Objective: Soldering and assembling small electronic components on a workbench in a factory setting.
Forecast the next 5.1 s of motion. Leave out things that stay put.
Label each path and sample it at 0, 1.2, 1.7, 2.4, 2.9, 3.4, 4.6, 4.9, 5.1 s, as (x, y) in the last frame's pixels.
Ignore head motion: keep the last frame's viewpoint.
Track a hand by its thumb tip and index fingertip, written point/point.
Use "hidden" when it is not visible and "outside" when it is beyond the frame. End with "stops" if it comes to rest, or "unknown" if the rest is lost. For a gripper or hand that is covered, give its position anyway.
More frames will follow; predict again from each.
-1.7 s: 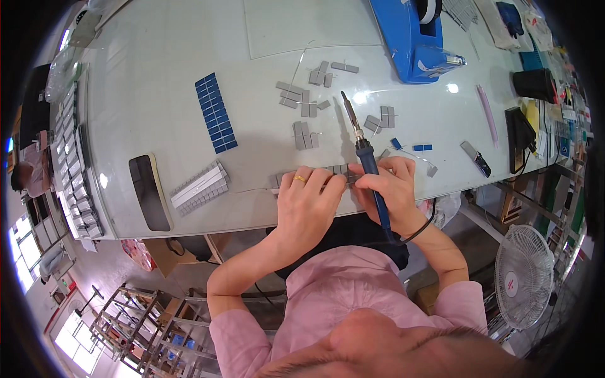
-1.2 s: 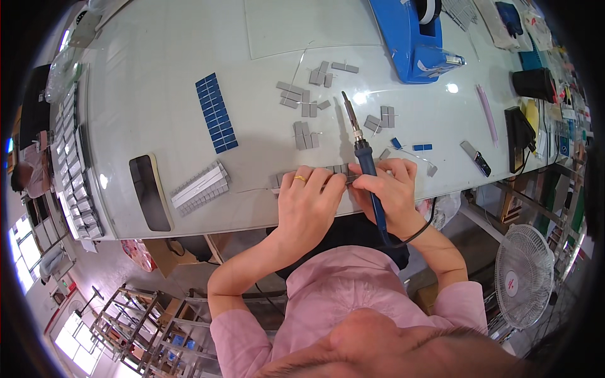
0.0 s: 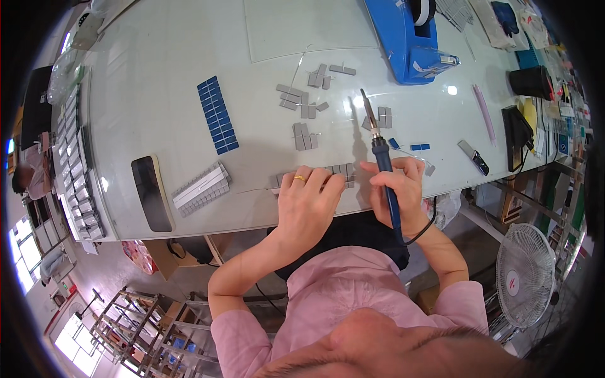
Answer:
blue soldering iron: (383, 159) (432, 180) (417, 186) (414, 185) (415, 180) (416, 179) (368, 142) stops
right hand: (376, 184)/(373, 178) (429, 188)/(439, 179) (407, 190)/(420, 184) (405, 188)/(418, 183) (407, 185)/(420, 178) (406, 183)/(419, 177) (351, 169)/(361, 153) stops

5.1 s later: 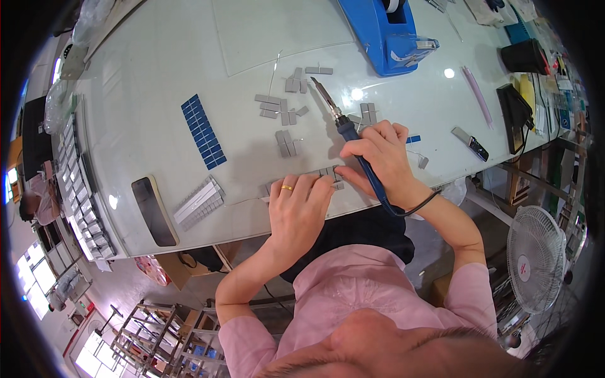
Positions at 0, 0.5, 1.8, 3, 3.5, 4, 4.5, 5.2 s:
blue soldering iron: (354, 141) (353, 142) (352, 141) (408, 175) (404, 171) stops
left hand: (328, 189)/(328, 182) (321, 196)/(331, 187) (325, 206)/(338, 189) stops
right hand: (341, 169)/(347, 154) (341, 168)/(345, 154) (341, 168)/(346, 154) (411, 183)/(405, 174) (406, 178)/(404, 168) (406, 172)/(402, 163) stops

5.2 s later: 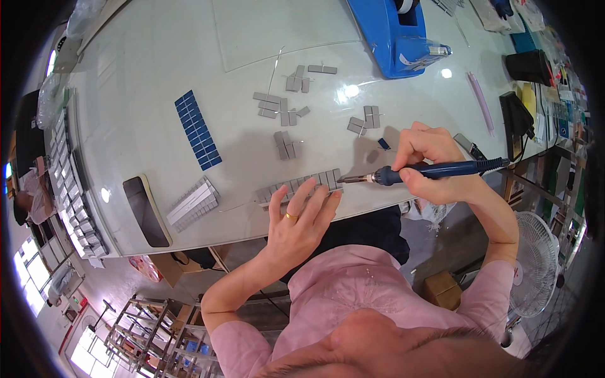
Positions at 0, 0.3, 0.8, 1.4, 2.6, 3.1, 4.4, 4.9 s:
blue soldering iron: (407, 174) (407, 174) (455, 171) (484, 198) (437, 219) (424, 227) (424, 227) (418, 235)
small gray solar cell piece: (425, 168) (425, 168) (425, 168) (425, 168) (369, 176) (369, 179) (364, 179) (366, 175)
thin metal tabbing wire: hidden hidden hidden (396, 151) (391, 184) (399, 185) (395, 184) (400, 181)
left hand: (321, 213)/(336, 196) (321, 212)/(336, 196) (320, 209)/(336, 194) (347, 209)/(361, 186) (354, 207)/(362, 178) (363, 210)/(367, 184) (358, 211)/(363, 182) (348, 212)/(359, 188)
right hand: (410, 175)/(406, 169) (409, 177)/(405, 170) (460, 171)/(458, 164) (493, 198)/(487, 194) (429, 220)/(441, 212) (415, 225)/(427, 221) (413, 224)/(425, 221) (409, 231)/(420, 232)

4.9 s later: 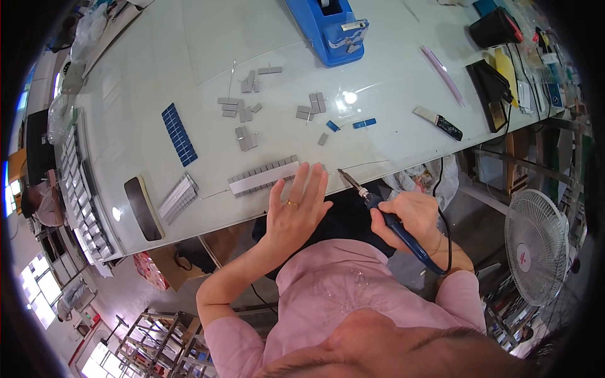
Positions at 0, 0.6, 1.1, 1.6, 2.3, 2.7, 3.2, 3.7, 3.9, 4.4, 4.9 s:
blue soldering iron: (385, 214) (401, 190) (404, 190) (401, 193) (400, 192) (391, 207) (382, 219) (382, 217) (387, 213) (393, 208) (396, 195)
gray solar cell strip: (265, 176) (265, 176) (286, 180) (296, 180) (296, 179) (296, 179) (297, 180) (297, 180) (296, 180) (290, 185) (297, 186)
long white strip: (266, 178) (265, 177) (287, 182) (297, 181) (297, 181) (297, 181) (297, 180) (298, 181) (297, 181) (291, 187) (297, 188)
left hand: (321, 201)/(323, 174) (282, 187)/(282, 162) (318, 205)/(315, 179) (322, 201)/(329, 178) (315, 197)/(328, 178) unknown
right hand: (376, 211)/(385, 209) (391, 183)/(399, 186) (399, 182)/(405, 184) (397, 186)/(401, 187) (394, 185)/(400, 186) (379, 203)/(390, 202) (371, 212)/(381, 211) (372, 210)/(381, 211) (379, 208)/(388, 209) (386, 202)/(394, 204) (400, 182)/(401, 193)

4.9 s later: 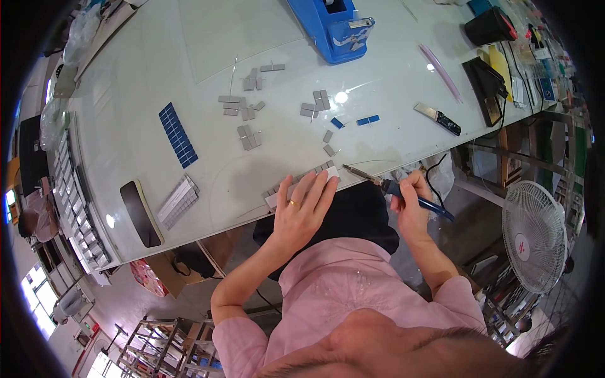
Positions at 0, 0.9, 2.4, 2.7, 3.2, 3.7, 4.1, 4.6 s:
blue soldering iron: (399, 191) (403, 197) (426, 172) (417, 164) (406, 153) stops
left hand: (319, 198)/(332, 179) (320, 194)/(332, 178) (376, 200)/(362, 168) stops
right hand: (403, 178)/(403, 189) (403, 186)/(408, 192) (420, 171)/(428, 166) (408, 164)/(417, 158) (396, 160)/(403, 150) (392, 159)/(398, 151) (392, 161)/(397, 151) (396, 158)/(402, 150)

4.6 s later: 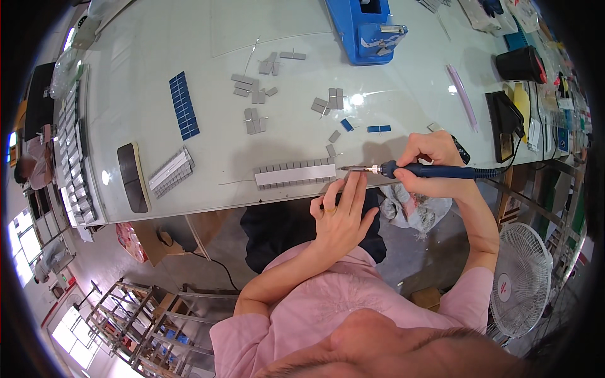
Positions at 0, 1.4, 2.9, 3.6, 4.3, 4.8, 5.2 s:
blue soldering iron: (409, 170) (406, 173) (421, 173) (401, 204) (399, 201) (383, 224) (387, 221)
left hand: (371, 209)/(360, 177) (371, 207)/(361, 178) (373, 213)/(364, 180) (314, 199)/(323, 176) (317, 197)/(329, 177) (317, 198)/(329, 175) unknown
right hand: (400, 173)/(408, 166) (395, 177)/(403, 170) (409, 174)/(419, 170) (394, 200)/(404, 199) (405, 188)/(402, 197) (375, 217)/(384, 218) (378, 215)/(389, 217)

